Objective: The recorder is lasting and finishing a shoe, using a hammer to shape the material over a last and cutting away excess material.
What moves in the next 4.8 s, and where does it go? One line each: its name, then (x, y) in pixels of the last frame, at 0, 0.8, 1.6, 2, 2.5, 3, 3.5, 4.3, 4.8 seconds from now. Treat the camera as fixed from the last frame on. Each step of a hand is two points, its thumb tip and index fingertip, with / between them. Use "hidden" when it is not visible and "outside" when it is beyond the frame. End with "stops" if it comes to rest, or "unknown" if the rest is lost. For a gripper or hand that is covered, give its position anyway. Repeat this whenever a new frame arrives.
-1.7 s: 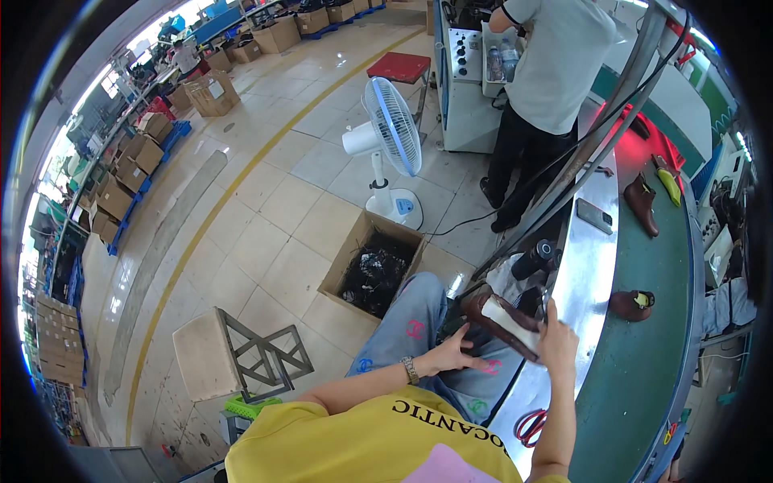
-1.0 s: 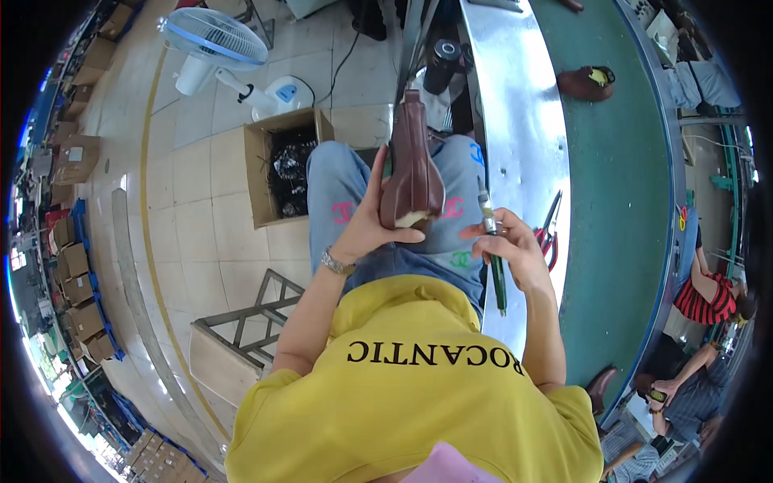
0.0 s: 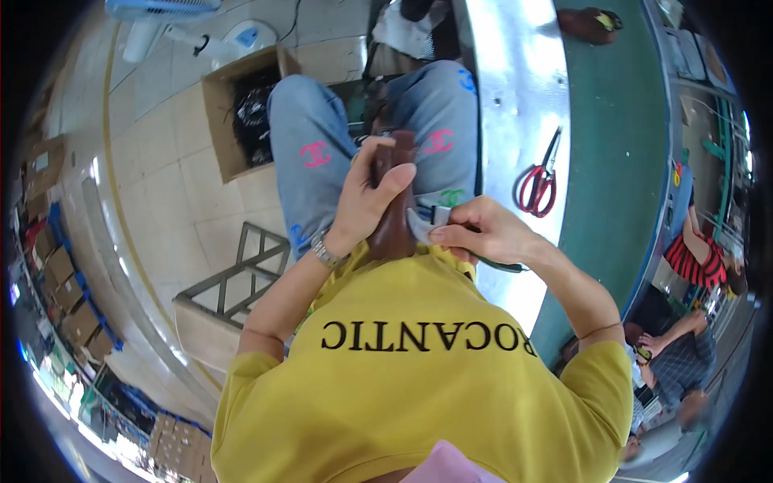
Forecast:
brown leather ankle boot: (394, 203) (382, 184) (384, 189) (388, 175) (397, 204) (343, 167) (445, 121) (601, 167) (614, 174)
green-handled lasting pliers: (453, 235) (438, 209) (439, 209) (455, 213) (512, 151) stops
left hand: (411, 172)/(397, 151) (385, 142)/(385, 140) (388, 139)/(388, 140) (385, 133)/(388, 131) (366, 113)/(410, 157) (313, 95)/(379, 118) (315, 116)/(343, 116) (342, 127)/(354, 128) (344, 114)/(353, 118)
right hand: (433, 233)/(454, 255) (421, 220)/(451, 221) (413, 215)/(430, 198) (415, 219)/(444, 202) (508, 164)/(517, 140) (415, 188)/(398, 134) (471, 194)/(471, 174) (594, 165)/(585, 158) (595, 163)/(599, 173)

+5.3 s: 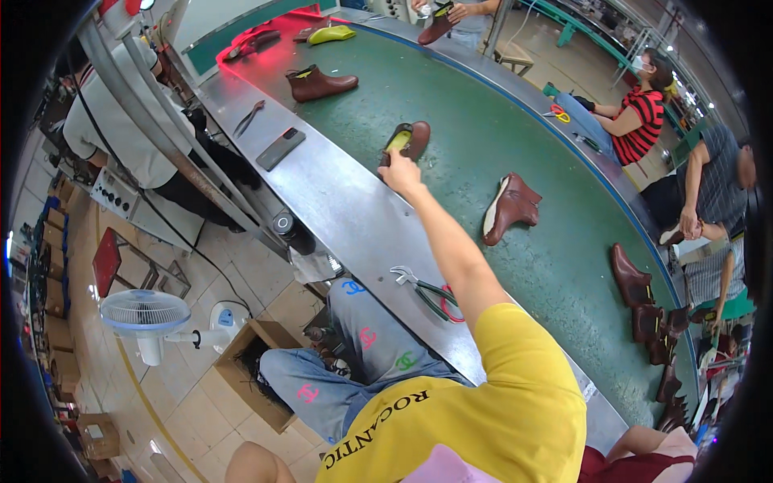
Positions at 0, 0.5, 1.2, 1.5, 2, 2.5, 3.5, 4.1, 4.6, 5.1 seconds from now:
brown leather ankle boot: (406, 145) (405, 176) (290, 375) (269, 372) (323, 386) (329, 369) (338, 364) (337, 364) (338, 372) (336, 372)
green-handled lasting pliers: (424, 291) (424, 291) (424, 291) (423, 287) (422, 279) (428, 277) (287, 296) (282, 295) (328, 341) (325, 335)
thin black band: hidden hidden hidden hidden (303, 367) (306, 343) (313, 340) (314, 339) (313, 345) (313, 349)
left hand: (269, 473)/(250, 468) (337, 473)/outside (334, 401)/(266, 350) (317, 405)/(256, 360) (307, 373)/(313, 361) (310, 352)/(308, 330) (290, 323)/(289, 321) (293, 322)/(291, 321) (288, 332)/(285, 322) (291, 339)/(288, 327)
right hand: (379, 167)/(389, 156) (409, 135)/(411, 140) (234, 331)/(254, 339) (240, 330)/(238, 329) (429, 294)/(427, 267) (431, 286)/(431, 267) (299, 311)/(293, 305) (298, 310)/(292, 306) (327, 346)/(314, 316) (339, 344)/(317, 311)

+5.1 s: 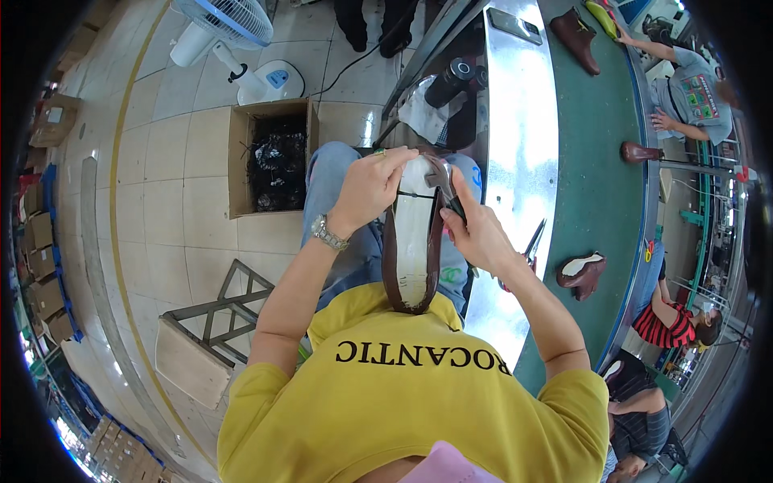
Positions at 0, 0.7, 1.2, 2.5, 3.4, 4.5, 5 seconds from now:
brown leather ankle boot: (413, 235) (414, 232) (398, 233) (396, 229) (433, 229) (445, 221) (441, 222)
green-handled lasting pliers: (452, 199) (447, 141) (442, 158) (488, 148) (461, 222) (489, 166) (512, 205)
thin black band: (415, 194) (413, 194) (389, 183) (397, 187) (420, 197) (429, 196) (418, 189)
left hand: (402, 164)/(415, 153) (397, 163)/(401, 152) (383, 149)/(378, 133) (400, 167)/(401, 142) (392, 161)/(390, 151) (425, 171)/(423, 152) (414, 151)/(419, 147)
right hand: (447, 216)/(455, 169) (440, 174)/(449, 125) (437, 191)/(420, 135) (463, 181)/(483, 120) (454, 231)/(460, 186) (479, 192)/(491, 134) (499, 223)/(515, 202)

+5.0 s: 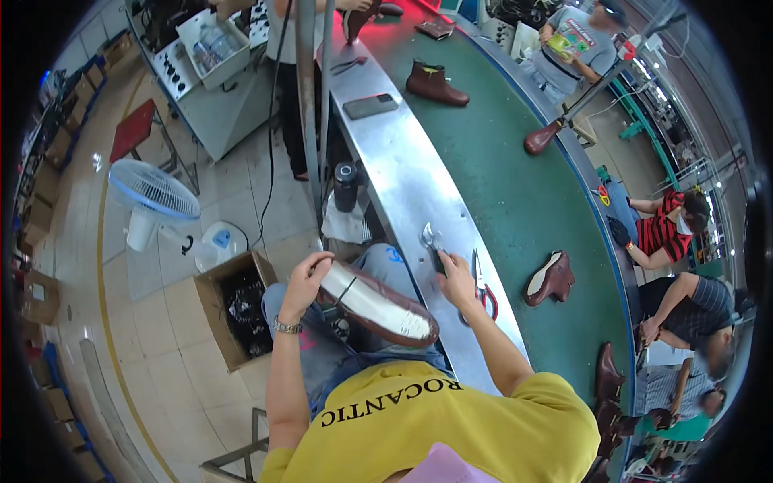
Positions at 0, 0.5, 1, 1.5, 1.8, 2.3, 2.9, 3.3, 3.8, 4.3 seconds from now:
brown leather ankle boot: (374, 304) (343, 323) (349, 322) (349, 321) (344, 321) (331, 328) (323, 333) (319, 336) (322, 334) (327, 336)
green-handled lasting pliers: (437, 256) (440, 258) (440, 258) (440, 258) (440, 258) (440, 258) (436, 264) (382, 315) (376, 328) (319, 278)
red-handled scissors: (482, 290) (478, 297) (388, 334) (380, 341) (435, 275) (464, 234) (455, 239) stops
thin black band: (347, 289) (324, 294) (336, 290) (335, 290) (330, 290) (200, 354) hidden hidden hidden hidden
left hand: (327, 262)/(332, 257) (315, 260)/(310, 249) (337, 320)/(317, 304) (339, 317)/(323, 303) (332, 297)/(326, 282) (215, 322)/(211, 313) (345, 319)/(323, 318) (322, 323)/(324, 326) (325, 314)/(337, 295) (340, 301)/(334, 279)
right hand: (439, 276)/(442, 251) (470, 317)/(482, 306) (423, 334)/(401, 356) (383, 338)/(397, 369) (430, 286)/(444, 293) (464, 242)/(470, 230) (433, 244)/(417, 246) (381, 332)/(363, 298) (387, 340)/(350, 316) (340, 287)/(302, 266)

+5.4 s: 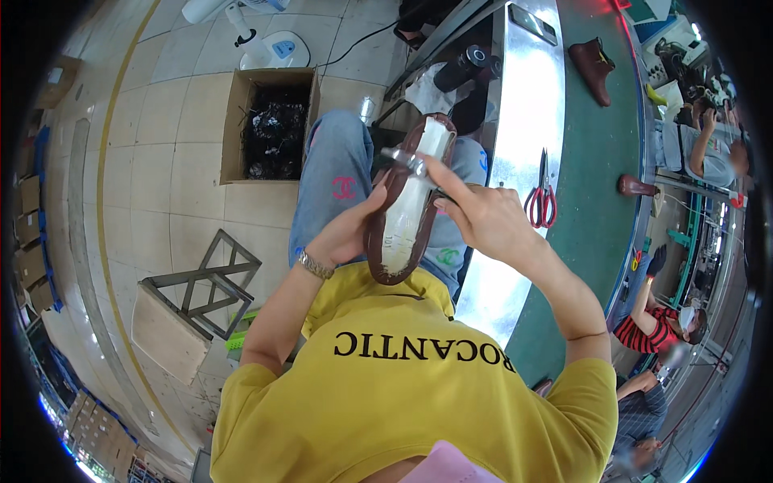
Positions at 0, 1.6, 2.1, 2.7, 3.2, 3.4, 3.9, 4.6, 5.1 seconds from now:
brown leather ankle boot: (411, 200) (431, 196) (440, 195) (477, 189) (517, 157) (512, 154) (515, 173) (501, 165) (501, 161)
green-handled lasting pliers: (425, 176) (429, 252) (422, 273) (490, 249) (530, 202) (533, 193) (519, 201) (547, 193) (533, 173)
left hand: (390, 192)/(404, 178) (420, 267)/(424, 250) (421, 269)/(429, 243) (443, 254)/(441, 233) (499, 127)/(490, 126) (495, 127)/(493, 109) (470, 184)/(498, 149) (473, 183)/(495, 150) (475, 180)/(496, 150)
right hand: (445, 204)/(429, 153) (451, 269)/(406, 248) (440, 288)/(400, 285) (491, 271)/(482, 236) (514, 208)/(519, 181) (514, 196)/(516, 164) (499, 213)/(515, 182) (535, 205)/(546, 164) (519, 188)/(533, 159)

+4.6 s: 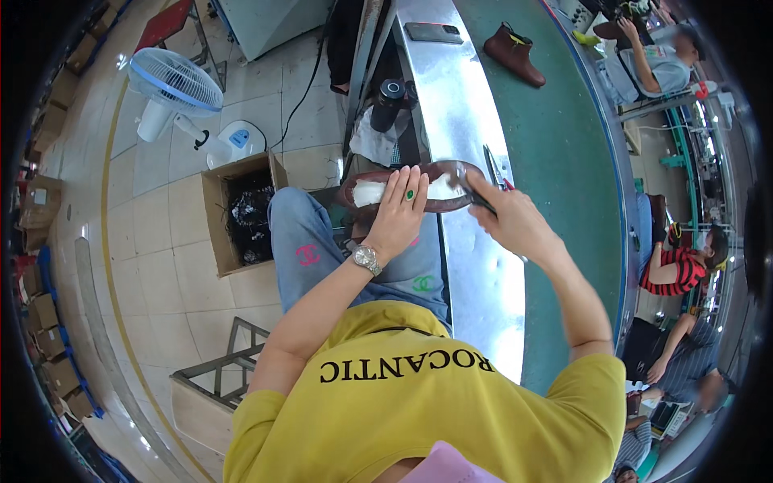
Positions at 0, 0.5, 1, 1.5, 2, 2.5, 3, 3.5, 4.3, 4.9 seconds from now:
brown leather ankle boot: (413, 190) (414, 187) (415, 186) (412, 183) (412, 182) (414, 179) (389, 193) (382, 233) (310, 219) (303, 232)
green-handled lasting pliers: (473, 193) (458, 176) (452, 169) (430, 177) (407, 180) (391, 181) (412, 173) (471, 241) (442, 237) (442, 237)
left hand: (419, 209)/(423, 173) (420, 206)/(424, 172) (421, 204)/(424, 173) (420, 205)/(420, 176) (390, 201)/(394, 171) (386, 208)/(354, 155) (396, 238)/(350, 204) (396, 239)/(371, 204) (325, 264)/(270, 198) (314, 259)/(277, 206)
right hand: (474, 207)/(470, 165) (460, 197)/(465, 163) (458, 190)/(467, 153) (447, 195)/(447, 152) (431, 202)/(427, 158) (405, 198)/(407, 153) (449, 180)/(444, 145) (472, 232)/(481, 205) (439, 228)/(439, 205) (315, 239)/(300, 210)

